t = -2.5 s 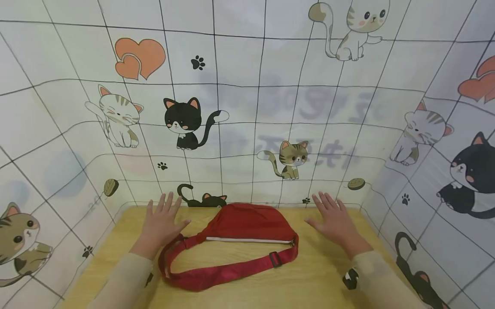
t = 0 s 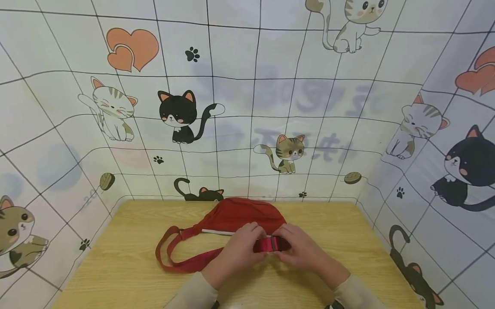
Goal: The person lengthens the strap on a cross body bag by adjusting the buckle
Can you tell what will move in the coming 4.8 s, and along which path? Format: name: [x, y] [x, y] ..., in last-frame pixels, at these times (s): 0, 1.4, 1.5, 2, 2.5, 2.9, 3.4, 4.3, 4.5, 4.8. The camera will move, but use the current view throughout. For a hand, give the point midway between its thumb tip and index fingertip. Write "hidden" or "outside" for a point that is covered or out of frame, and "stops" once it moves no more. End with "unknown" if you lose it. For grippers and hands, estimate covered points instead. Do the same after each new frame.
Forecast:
left hand: [269, 248] [269, 244] [268, 244] [260, 247] [266, 247] [259, 247] [255, 249] [261, 248] [264, 246] [267, 248]

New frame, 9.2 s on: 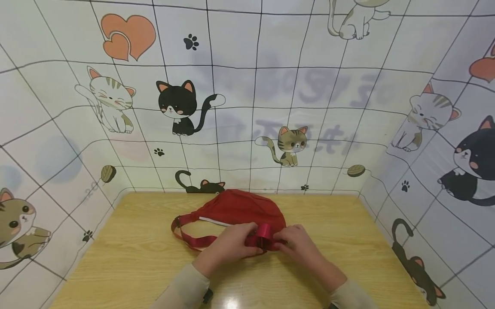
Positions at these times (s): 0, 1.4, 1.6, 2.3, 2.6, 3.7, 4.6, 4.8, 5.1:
left hand: [263, 244] [259, 241] [260, 241] [257, 240] [256, 240] [258, 241] [249, 241] [252, 241] [252, 245]
right hand: [277, 243] [278, 237] [268, 238] [278, 238] [283, 238] [259, 241] stops

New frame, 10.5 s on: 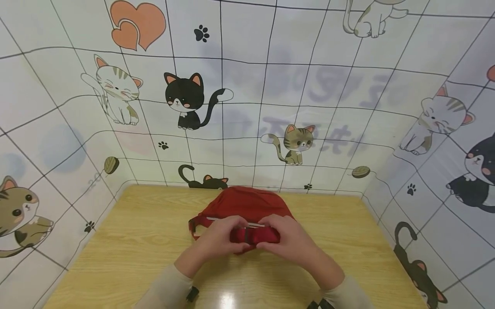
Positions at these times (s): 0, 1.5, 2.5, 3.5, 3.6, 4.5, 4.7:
left hand: [251, 238] [244, 236] [239, 234] [235, 232] stops
right hand: [261, 236] [266, 233] [292, 241] [286, 242] [291, 242] [270, 236] [279, 237]

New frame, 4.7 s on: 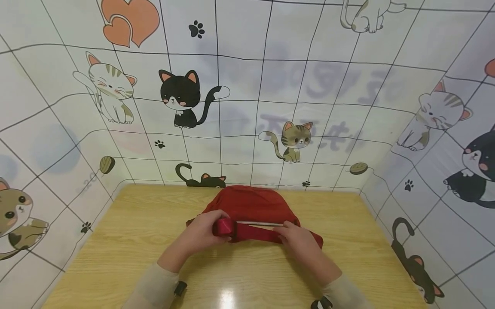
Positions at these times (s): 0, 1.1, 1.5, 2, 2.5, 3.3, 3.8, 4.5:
right hand: [278, 235] [249, 233] [249, 234] [248, 231] [265, 230] [244, 226] [262, 225] [245, 224]

